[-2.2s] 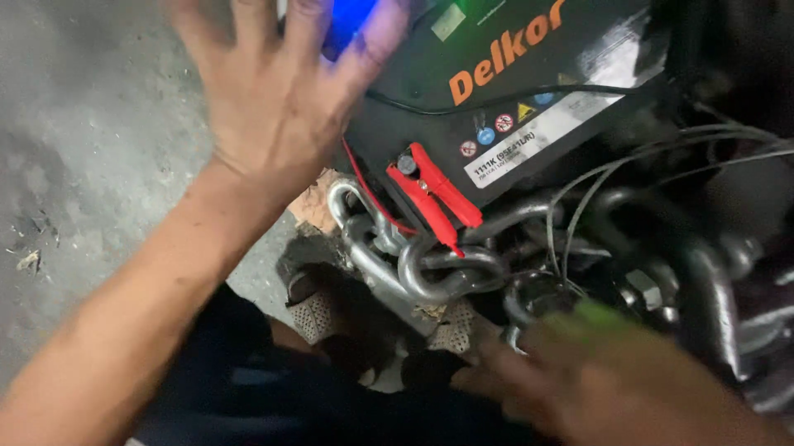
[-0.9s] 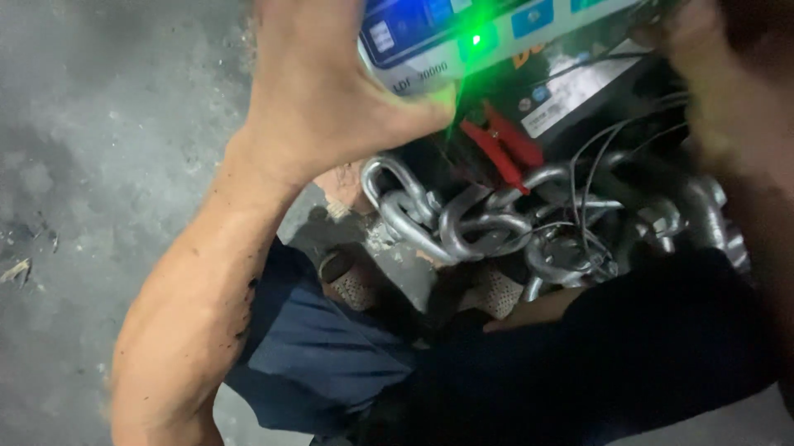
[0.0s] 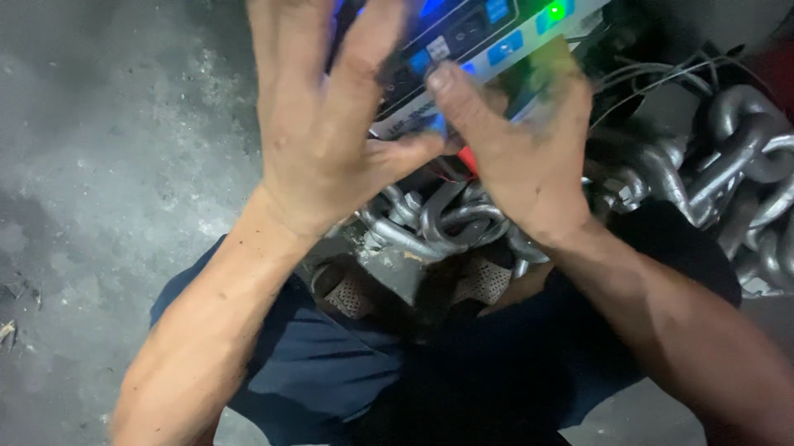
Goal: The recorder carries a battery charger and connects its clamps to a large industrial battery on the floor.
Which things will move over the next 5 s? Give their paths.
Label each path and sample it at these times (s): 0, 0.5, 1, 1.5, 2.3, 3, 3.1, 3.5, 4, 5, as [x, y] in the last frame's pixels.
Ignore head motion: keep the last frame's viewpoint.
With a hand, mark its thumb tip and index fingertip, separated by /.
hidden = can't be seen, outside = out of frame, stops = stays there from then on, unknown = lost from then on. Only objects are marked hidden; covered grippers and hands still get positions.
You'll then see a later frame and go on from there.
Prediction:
battery charger with blue display: [449, 35] [454, 25] [453, 24] [458, 13] [452, 9] [455, 14] [452, 15] [456, 6] stops
left hand: [398, 132]/[386, 17] [383, 111]/[388, 11] [393, 110]/[367, 4] [388, 113]/[382, 9] [393, 127]/[388, 9] [395, 113]/[371, 26] [399, 111]/[376, 24] [402, 98]/outside [410, 101]/outside [414, 102]/[409, 1]
right hand: [443, 75]/[464, 36] [436, 83]/[461, 49] [435, 79]/[463, 61] [433, 79]/[456, 61] [427, 83]/[454, 50] [429, 84]/[459, 64] [427, 90]/[453, 67] [392, 111]/[440, 25] [401, 105]/[446, 16] [402, 93]/[442, 14]

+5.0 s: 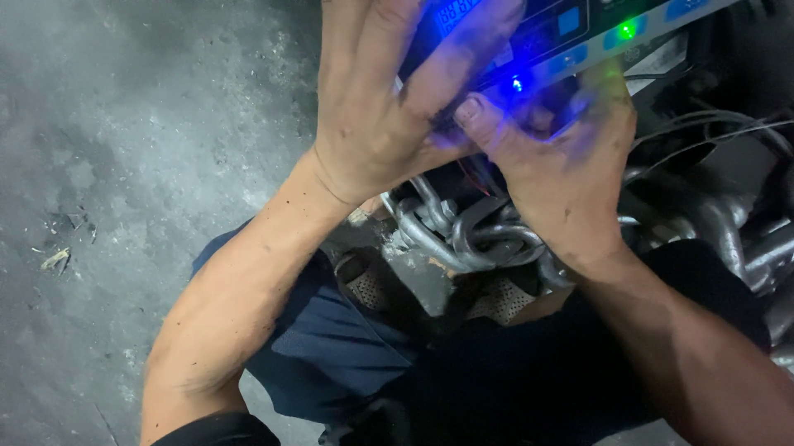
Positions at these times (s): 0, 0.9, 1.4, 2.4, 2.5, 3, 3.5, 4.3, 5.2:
battery charger with blue display: [540, 28] [535, 22] [531, 24] [519, 23] [515, 22] [511, 26] [514, 21] stops
left hand: [474, 113]/[492, 16] [469, 97]/[497, 1] [466, 95]/[503, 5] [460, 103]/[483, 0] [464, 102]/outside [459, 103]/[480, 8] [462, 99]/outside [459, 97]/[474, 3] [447, 97]/[470, 3]
right hand: [467, 103]/[520, 32] [479, 106]/[524, 26] [481, 104]/[521, 27] [484, 104]/[524, 25] [482, 106]/[518, 34] [478, 109]/[509, 40] [481, 108]/[516, 28] [493, 88]/[512, 43] [535, 52]/[516, 57]

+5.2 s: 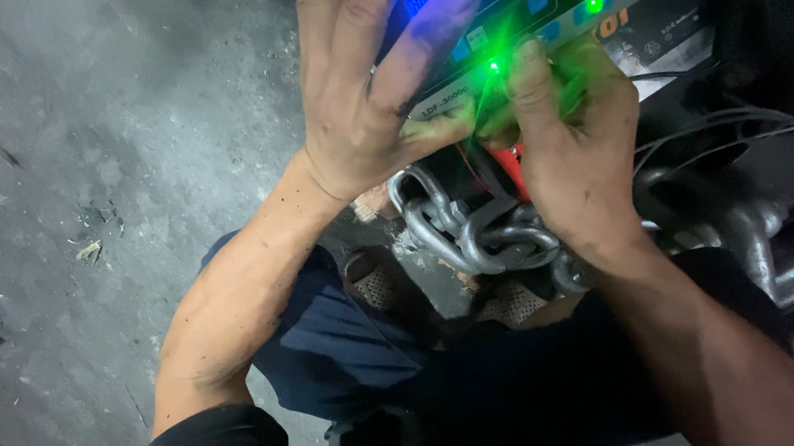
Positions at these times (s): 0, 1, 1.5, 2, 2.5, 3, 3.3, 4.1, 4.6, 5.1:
battery charger with blue display: [496, 22] [499, 8] [503, 8] [502, 9] [502, 10] [502, 9] [499, 5] outside stops
left hand: [438, 102]/[448, 8] [439, 94]/[455, 10] [446, 114]/[457, 16] [445, 99]/[455, 21] [445, 92]/[461, 19] [436, 96]/[458, 22] [442, 105]/[458, 24] [435, 93]/[442, 3] [442, 102]/[448, 8] [443, 103]/[447, 10]
right hand: [520, 58]/[508, 60] [502, 59]/[502, 36] [494, 67]/[505, 46] [495, 62]/[508, 33] [519, 38]/[514, 53] [540, 36]/[518, 69] [538, 45]/[516, 74] [524, 34]/[509, 61] [507, 44]/[503, 62] [490, 58]/[503, 56]

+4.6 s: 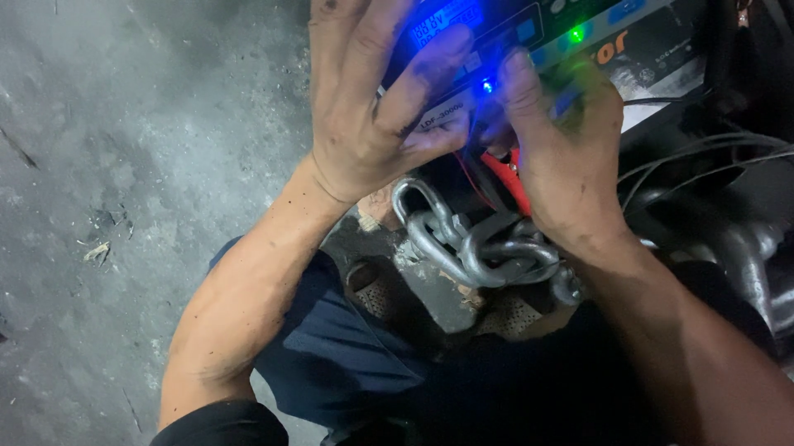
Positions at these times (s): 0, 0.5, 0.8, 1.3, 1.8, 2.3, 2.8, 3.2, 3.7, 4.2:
battery charger with blue display: [496, 25] [497, 23] [498, 25] [499, 28] [488, 23] [485, 12] [483, 30] stops
left hand: [448, 120]/[457, 37] [450, 121]/[456, 39] [436, 105]/[450, 37] [443, 106]/[441, 30] [444, 107]/[425, 22] [444, 103]/[429, 8] [427, 103]/[427, 14] [426, 105]/[426, 22] [426, 106]/[420, 21] [431, 102]/[427, 14]
right hand: [510, 70]/[506, 85] [493, 82]/[506, 80] [489, 86]/[505, 77] [489, 84]/[508, 77] [489, 88]/[509, 76] [484, 86]/[502, 80] [530, 58]/[509, 86] [526, 59]/[502, 97] [543, 55]/[505, 86] [553, 55]/[503, 82]

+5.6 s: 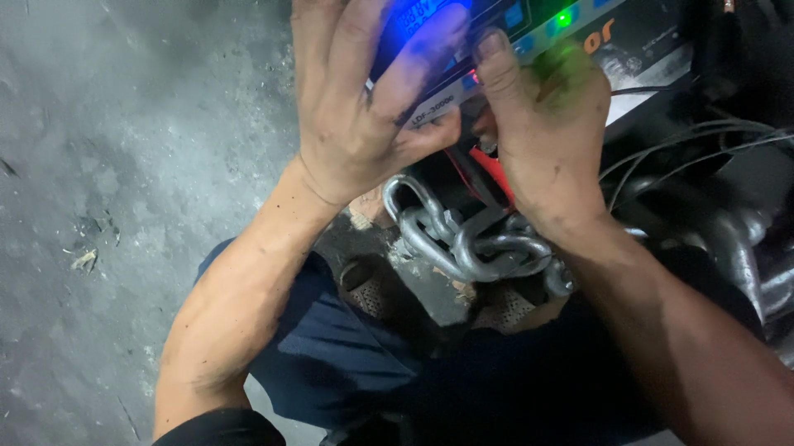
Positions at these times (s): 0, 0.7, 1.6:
battery charger with blue display: [478, 20] outside [476, 8]
left hand: [421, 101]/[449, 21] [464, 99]/[440, 3] [488, 62]/[516, 11]
right hand: [492, 59]/[491, 70] [482, 58]/[478, 54] [457, 187]/[478, 160]

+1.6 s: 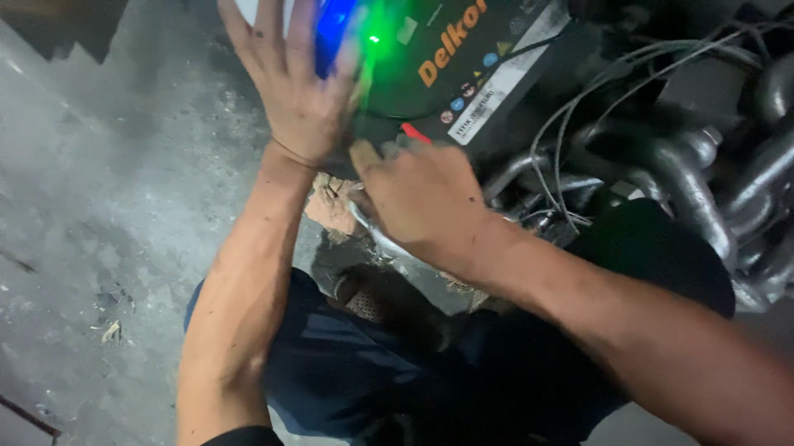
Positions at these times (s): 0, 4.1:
left hand: [364, 67]/[356, 18] [359, 115]/[374, 93]
right hand: [359, 193]/[373, 162] [425, 313]/[419, 294]

